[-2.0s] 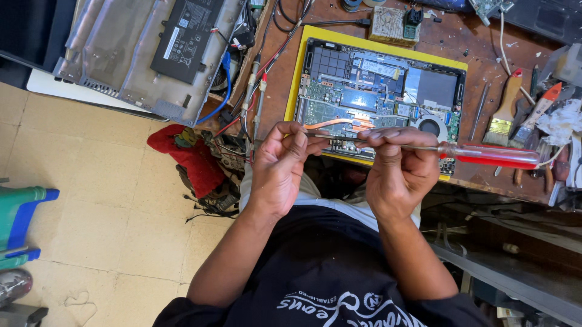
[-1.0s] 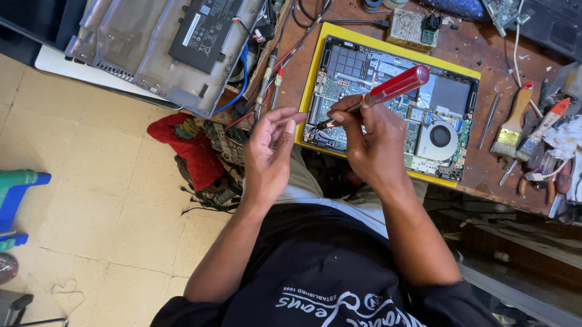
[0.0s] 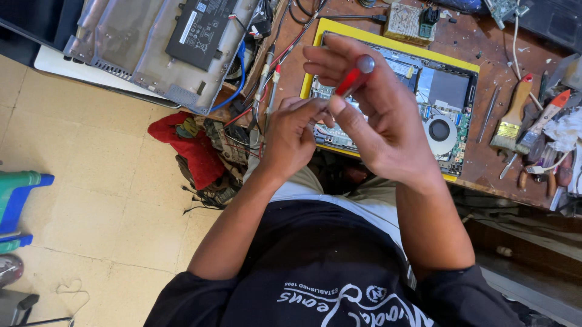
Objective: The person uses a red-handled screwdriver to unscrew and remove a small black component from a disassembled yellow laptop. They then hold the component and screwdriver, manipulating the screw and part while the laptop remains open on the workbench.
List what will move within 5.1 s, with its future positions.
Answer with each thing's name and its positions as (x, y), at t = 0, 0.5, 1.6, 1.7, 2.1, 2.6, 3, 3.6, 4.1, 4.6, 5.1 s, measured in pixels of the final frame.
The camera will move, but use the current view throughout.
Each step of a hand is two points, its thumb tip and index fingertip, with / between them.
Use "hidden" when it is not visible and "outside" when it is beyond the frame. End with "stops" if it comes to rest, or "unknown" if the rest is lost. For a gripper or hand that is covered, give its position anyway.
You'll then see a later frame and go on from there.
red-handled screwdriver: (349, 84) (342, 87) (379, 76) (373, 74) (338, 94) (437, 97) (445, 121) (448, 130) (446, 128) (447, 134) (450, 137)
left hand: (301, 132)/(336, 109) (312, 107)/(329, 107) (336, 112)/(321, 124) (324, 115)/(320, 121) (316, 117)/(321, 125) (333, 127)/(343, 118) (350, 135)/(343, 111) (350, 140)/(341, 130) (345, 138)/(342, 131) (346, 139)/(350, 132) (347, 141)/(354, 142)
right hand: (333, 103)/(331, 42) (320, 102)/(316, 43) (366, 65)/(355, 67) (364, 67)/(347, 67) (355, 71)/(334, 91) (519, 97)/(451, 90) (380, 124)/(374, 120) (392, 129)/(384, 127) (395, 128)/(387, 125) (397, 131)/(391, 128) (395, 134)/(390, 131)

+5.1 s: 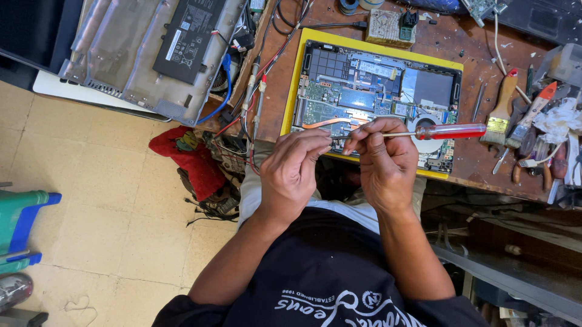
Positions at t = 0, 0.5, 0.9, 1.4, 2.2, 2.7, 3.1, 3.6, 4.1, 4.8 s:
red-handled screwdriver: (426, 133) (423, 132) (425, 135) (433, 140) (387, 109) (357, 106) (347, 102) (332, 99) (316, 90) (321, 100)
left hand: (326, 142)/(332, 142) (321, 143)/(328, 147) (306, 138)/(310, 145) (296, 132)/(305, 140) (279, 126)/(283, 111) (291, 129)/(299, 118) (294, 128)/(304, 122) (299, 131)/(303, 118) (294, 131)/(311, 126) (306, 125)/(312, 112)
right hand: (376, 133)/(371, 130) (372, 132)/(368, 131) (374, 133)/(369, 132) (384, 136)/(376, 136) (336, 123)/(332, 126) (318, 122)/(314, 126) (310, 120)/(308, 122) (302, 125)/(309, 122) (303, 125)/(293, 81) (307, 109)/(314, 99)

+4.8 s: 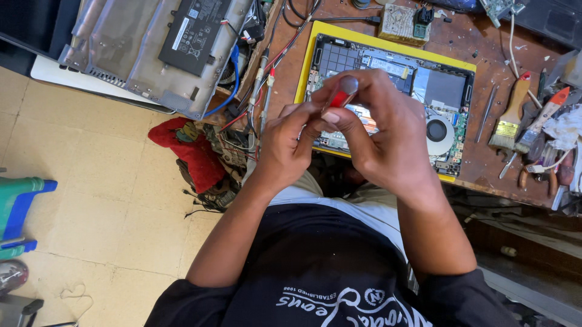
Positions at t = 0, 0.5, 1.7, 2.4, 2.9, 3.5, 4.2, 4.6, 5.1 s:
red-handled screwdriver: (339, 97) (345, 97) (423, 112) (421, 114) (423, 117) (428, 121) (427, 122) (418, 116) (417, 117)
left hand: (319, 122)/(326, 109) (317, 120)/(329, 129) (333, 140)/(335, 118) (336, 141)/(332, 124) (336, 144)/(329, 129) (341, 149)/(334, 130) (329, 149)/(336, 133) stops
right hand: (328, 107)/(335, 96) (338, 106)/(328, 92) (372, 121)/(370, 119) (371, 123)/(368, 122) (371, 125)/(368, 124) (376, 129)/(374, 126) (378, 130)/(374, 126) (375, 125)/(368, 124) (375, 123)/(367, 123)

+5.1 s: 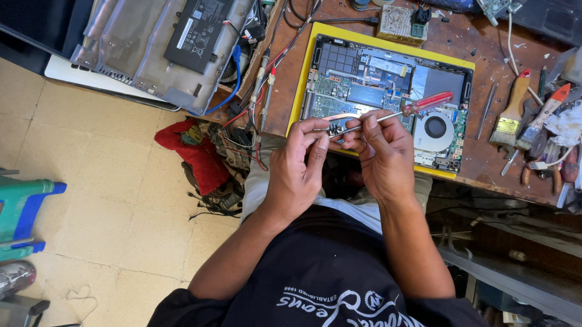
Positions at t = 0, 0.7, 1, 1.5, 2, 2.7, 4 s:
red-handled screwdriver: (411, 109) (423, 108) (428, 107) (432, 112) (430, 112) (446, 118) (365, 89)
left hand: (321, 138)/(327, 126) (327, 132)/(336, 120) (331, 135)/(339, 123) (332, 137)/(334, 139) (331, 142)/(337, 138) (305, 122)/(308, 125) (289, 122)/(283, 97)
right hand: (371, 118)/(363, 118) (374, 117)/(370, 119) (375, 118)/(373, 119) (374, 122)/(372, 125) (371, 124)/(369, 126) (390, 117)/(385, 118) (325, 107)/(324, 114)

